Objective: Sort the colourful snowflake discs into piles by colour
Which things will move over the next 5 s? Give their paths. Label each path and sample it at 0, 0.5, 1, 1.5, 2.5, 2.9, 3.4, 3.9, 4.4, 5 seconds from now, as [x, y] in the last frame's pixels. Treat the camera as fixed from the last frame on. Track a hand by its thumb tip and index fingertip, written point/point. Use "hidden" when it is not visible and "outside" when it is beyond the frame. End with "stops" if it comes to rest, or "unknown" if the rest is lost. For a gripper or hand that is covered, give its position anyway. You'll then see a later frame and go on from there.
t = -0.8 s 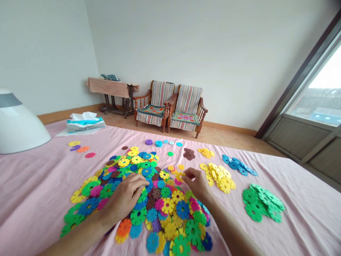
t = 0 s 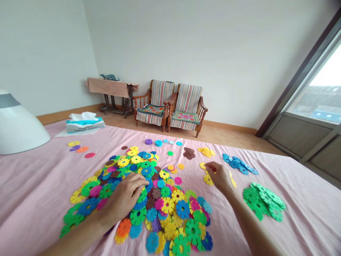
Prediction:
yellow snowflake disc: [164, 174] [164, 175] [181, 169] [222, 171] hidden hidden hidden hidden hidden hidden
yellow snowflake disc: [177, 196] [177, 196] [177, 196] [177, 196] [179, 195] [212, 169] hidden hidden hidden hidden
yellow snowflake disc: [168, 205] [168, 205] [168, 205] [168, 205] [168, 205] [168, 205] [168, 205] [167, 207] [196, 173] [220, 174]
right hand: [208, 167]/[204, 167] [163, 181]/[159, 172] [187, 168]/[183, 171] [226, 170]/[226, 170] [181, 198]/[180, 192] [213, 168]/[212, 169] [195, 179]/[192, 179] [168, 216]/[165, 208] [200, 170]/[198, 175] [221, 174]/[220, 173]

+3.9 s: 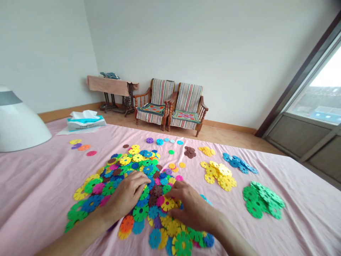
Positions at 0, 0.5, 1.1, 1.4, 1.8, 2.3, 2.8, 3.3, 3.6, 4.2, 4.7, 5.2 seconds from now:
yellow snowflake disc: [168, 204] [197, 171] [220, 173] hidden hidden hidden hidden hidden hidden hidden hidden hidden
large blue snowflake disc: [186, 211] [186, 211] [186, 211] [186, 211] [186, 211] [187, 215] [192, 214] [195, 213] stops
small golden yellow disc: hidden hidden hidden hidden hidden [187, 213] [186, 218] [188, 206] [206, 161] [212, 152] hidden hidden
right hand: [170, 213]/[167, 205] [201, 169]/[199, 173] [221, 173]/[221, 172] [205, 177]/[203, 178] [190, 200]/[186, 195] [192, 215]/[181, 213] [190, 223]/[178, 211] [192, 203]/[186, 204] [208, 159]/[207, 160] [214, 152]/[214, 153] [182, 206]/[177, 198] [179, 210]/[178, 202]

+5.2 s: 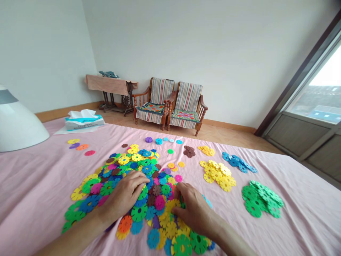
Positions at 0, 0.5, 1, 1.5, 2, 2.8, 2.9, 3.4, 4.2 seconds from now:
small golden yellow disc: [175, 206] [203, 163] [211, 152] hidden hidden hidden hidden hidden hidden
small golden yellow disc: hidden hidden hidden [170, 208] [171, 208] [209, 153] [210, 152] hidden hidden
right hand: [178, 210]/[177, 201] [205, 162]/[206, 164] [212, 149]/[214, 150] [187, 185]/[184, 186] [175, 214]/[171, 206] [211, 149]/[213, 151] [212, 149]/[214, 151] [194, 192]/[191, 192] [202, 176]/[199, 174]

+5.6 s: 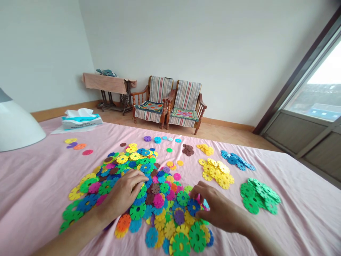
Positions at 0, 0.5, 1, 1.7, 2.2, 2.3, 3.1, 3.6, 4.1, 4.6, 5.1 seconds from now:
large blue snowflake disc: [194, 208] [198, 198] [239, 167] hidden hidden hidden hidden hidden hidden hidden hidden
blue snowflake disc: hidden hidden hidden hidden hidden hidden [185, 209] [231, 163] [239, 163] hidden hidden
right hand: [202, 214]/[194, 202] [202, 197]/[201, 195] [237, 162]/[238, 164] [195, 205]/[191, 201] [199, 201]/[195, 197] [197, 203]/[192, 199] [189, 216]/[185, 208] [232, 162]/[233, 164] [237, 161]/[236, 160] [187, 201]/[179, 192] [187, 200]/[182, 197]

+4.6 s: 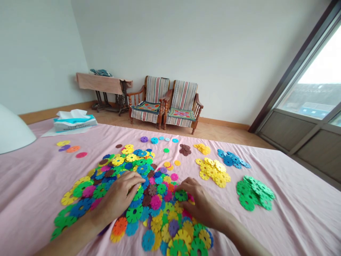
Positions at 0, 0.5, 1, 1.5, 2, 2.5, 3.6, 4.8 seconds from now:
blue snowflake disc: hidden [184, 195] [186, 197] [188, 202] [221, 165] [238, 163] hidden hidden
left hand: [141, 183]/[147, 183] [141, 183]/[147, 184] [141, 183]/[147, 183] [141, 184]/[147, 183] [141, 183]/[146, 183] [141, 183]/[146, 183] [141, 183]/[147, 184] [163, 158]/[171, 157]
right hand: [184, 201]/[176, 192] [184, 200]/[179, 198] [190, 207]/[183, 201] [187, 207]/[180, 199] [223, 164]/[223, 166] [238, 159]/[239, 160] [188, 210]/[184, 203] [188, 189]/[184, 188]

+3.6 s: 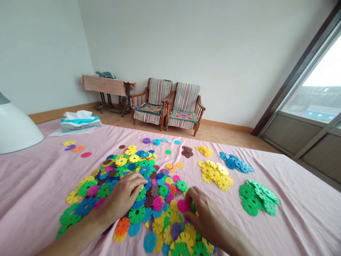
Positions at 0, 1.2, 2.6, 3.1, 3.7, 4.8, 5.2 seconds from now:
left hand: [143, 184]/[149, 185] [166, 159]/[173, 159] [174, 165]/[179, 167] [174, 186]/[173, 182] [158, 179]/[161, 181] [150, 171]/[152, 173] [149, 172]/[152, 174]
right hand: [190, 212]/[186, 205] [190, 191]/[186, 190] [190, 193]/[186, 189] [190, 192]/[187, 189] [188, 191]/[185, 188] [210, 152]/[209, 153] [212, 151]/[213, 151]

